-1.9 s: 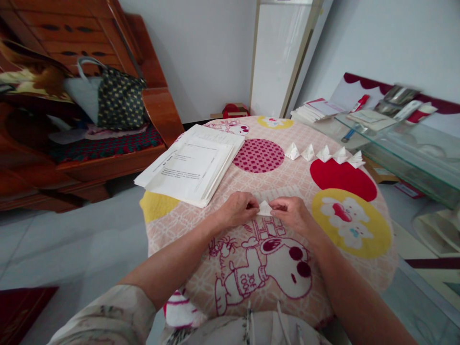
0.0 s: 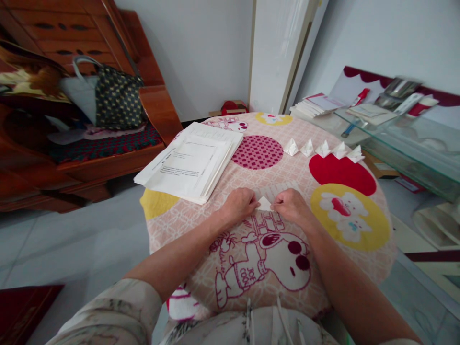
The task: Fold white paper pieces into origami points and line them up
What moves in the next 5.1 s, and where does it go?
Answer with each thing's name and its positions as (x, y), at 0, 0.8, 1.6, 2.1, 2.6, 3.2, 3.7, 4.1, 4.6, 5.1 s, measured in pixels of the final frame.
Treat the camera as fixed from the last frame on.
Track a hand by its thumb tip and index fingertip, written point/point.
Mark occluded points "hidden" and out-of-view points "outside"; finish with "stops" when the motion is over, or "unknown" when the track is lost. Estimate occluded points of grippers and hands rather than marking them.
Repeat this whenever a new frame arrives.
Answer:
small folded white paper: (264, 204) (269, 205) (269, 206) (259, 204) (260, 201) (262, 201) (266, 196) (265, 194) (268, 194) (265, 197)
left hand: (256, 203)/(253, 204) (256, 206)/(268, 211) (256, 204)/(268, 210) (253, 198)/(259, 194) (254, 208)/(266, 192) (256, 205)/(259, 198) (264, 196)/(259, 197) (266, 202)/(258, 207) (262, 200)/(256, 203) (266, 193)/(263, 197)
right hand: (273, 206)/(276, 212) (275, 206)/(273, 207) (280, 208)/(279, 208) (267, 208)/(266, 208) (266, 208)/(266, 208) (266, 208)/(268, 208) (270, 200)/(274, 204) (268, 199)/(274, 208) stops

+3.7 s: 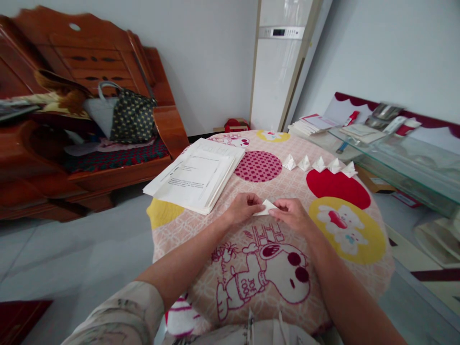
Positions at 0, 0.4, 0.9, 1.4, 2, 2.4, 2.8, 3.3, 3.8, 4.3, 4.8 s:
left hand: (264, 208)/(260, 209) (266, 214)/(259, 218) (263, 211)/(257, 214) (267, 205)/(263, 209) (265, 199)/(262, 204) (267, 202)/(266, 203) (268, 203)/(266, 203) (267, 202)/(266, 204) (267, 200)/(265, 206) (266, 200)/(269, 207) (267, 203)/(269, 210)
right hand: (270, 212)/(274, 216) (268, 211)/(274, 219) (272, 211)/(277, 218) (271, 212)/(275, 220) (268, 206)/(270, 214) (269, 205)/(269, 213) (268, 205)/(269, 213) (268, 206)/(267, 212) (268, 207)/(268, 206) (274, 206)/(264, 205) (273, 204)/(269, 201)

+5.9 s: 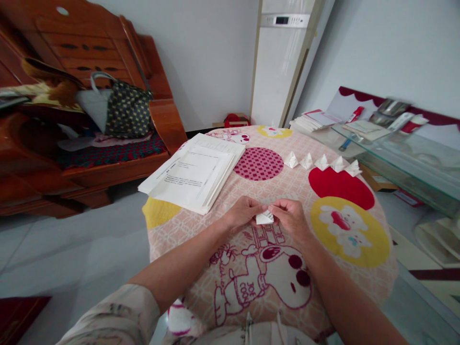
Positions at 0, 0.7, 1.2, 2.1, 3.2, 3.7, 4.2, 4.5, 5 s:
small folded white paper: (264, 218) (262, 209) (265, 203) (261, 207) (259, 208) (263, 211) (265, 219) stops
left hand: (274, 207)/(267, 220) (266, 200)/(263, 213) (266, 194)/(264, 212) (268, 200)/(261, 211) (265, 197)/(263, 198) (255, 202)/(260, 197) (261, 215)/(268, 217) (259, 218)/(265, 222) (259, 222)/(264, 221)
right hand: (268, 207)/(269, 213) (265, 210)/(267, 221) (270, 206)/(272, 215) (264, 211)/(268, 221) (262, 213)/(268, 222) (266, 216)/(271, 225) (267, 225)/(269, 231) (276, 217)/(272, 220) (271, 223)/(268, 227)

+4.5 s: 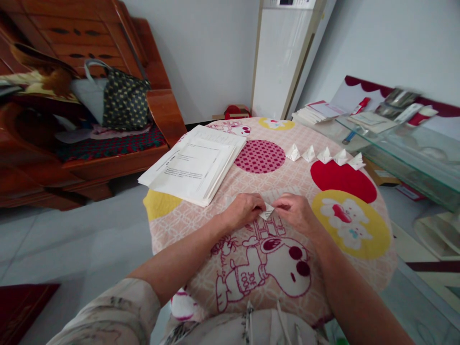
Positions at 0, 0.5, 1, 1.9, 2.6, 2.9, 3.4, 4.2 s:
small folded white paper: (267, 211) (265, 213) (265, 211) (264, 209) (264, 210) (265, 211) (269, 200) (270, 200)
left hand: (260, 211)/(266, 215) (259, 214)/(265, 214) (259, 208)/(259, 214) (256, 207)/(252, 213) (256, 205)/(256, 206) (261, 204)/(257, 205) (266, 197)/(260, 199) (269, 196)/(262, 198)
right hand: (276, 209)/(273, 213) (271, 215)/(268, 219) (271, 209)/(271, 217) (270, 205)/(273, 211) (270, 205)/(271, 210) (271, 205)/(272, 210) (278, 192)/(278, 204) (274, 199)/(272, 199)

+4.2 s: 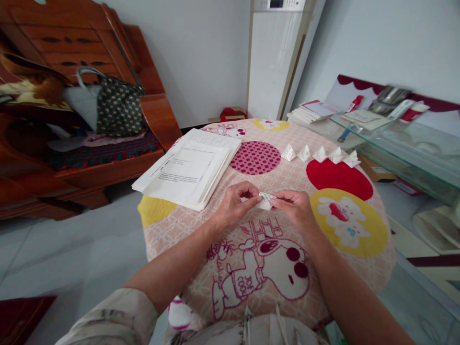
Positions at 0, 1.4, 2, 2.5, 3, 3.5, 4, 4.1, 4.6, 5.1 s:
small folded white paper: (265, 201) (268, 208) (267, 206) (269, 204) (263, 209) (264, 207) (262, 199) (263, 199) (267, 200) (261, 218)
left hand: (264, 197)/(257, 200) (268, 202)/(262, 207) (268, 207)/(266, 209) (267, 205)/(264, 207) (268, 199)/(259, 210) (267, 200)/(259, 209) (267, 200)/(260, 199) (266, 200)/(259, 199) (262, 202)/(260, 203) (256, 217)/(255, 221)
right hand: (269, 201)/(268, 201) (269, 199)/(272, 207) (267, 197)/(270, 208) (272, 196)/(274, 204) (264, 204)/(266, 209) (270, 202)/(270, 208) (264, 204)/(264, 206) (265, 202)/(266, 206) (268, 204)/(271, 209) (265, 219)/(265, 223)

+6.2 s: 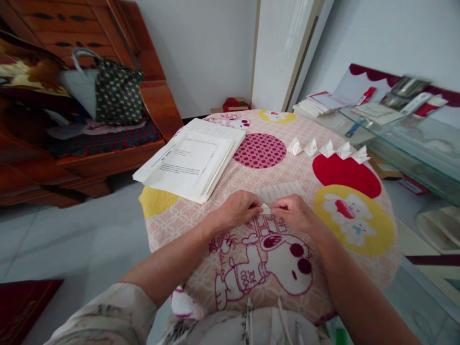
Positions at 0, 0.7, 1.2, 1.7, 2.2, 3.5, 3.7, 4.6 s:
small folded white paper: (265, 209) (266, 208) (266, 208) (266, 209) (265, 208) (271, 195) stops
left hand: (260, 210)/(258, 215) (259, 206)/(255, 211) (260, 208)/(256, 212) (260, 208)/(256, 212) (258, 206)/(255, 212) (268, 196)/(262, 197) stops
right hand: (271, 210)/(277, 220) (274, 210)/(277, 215) (273, 213)/(277, 214) (275, 213)/(277, 216) (271, 210)/(276, 214) (278, 202)/(278, 206) (275, 199)/(277, 205) (277, 197)/(274, 203)

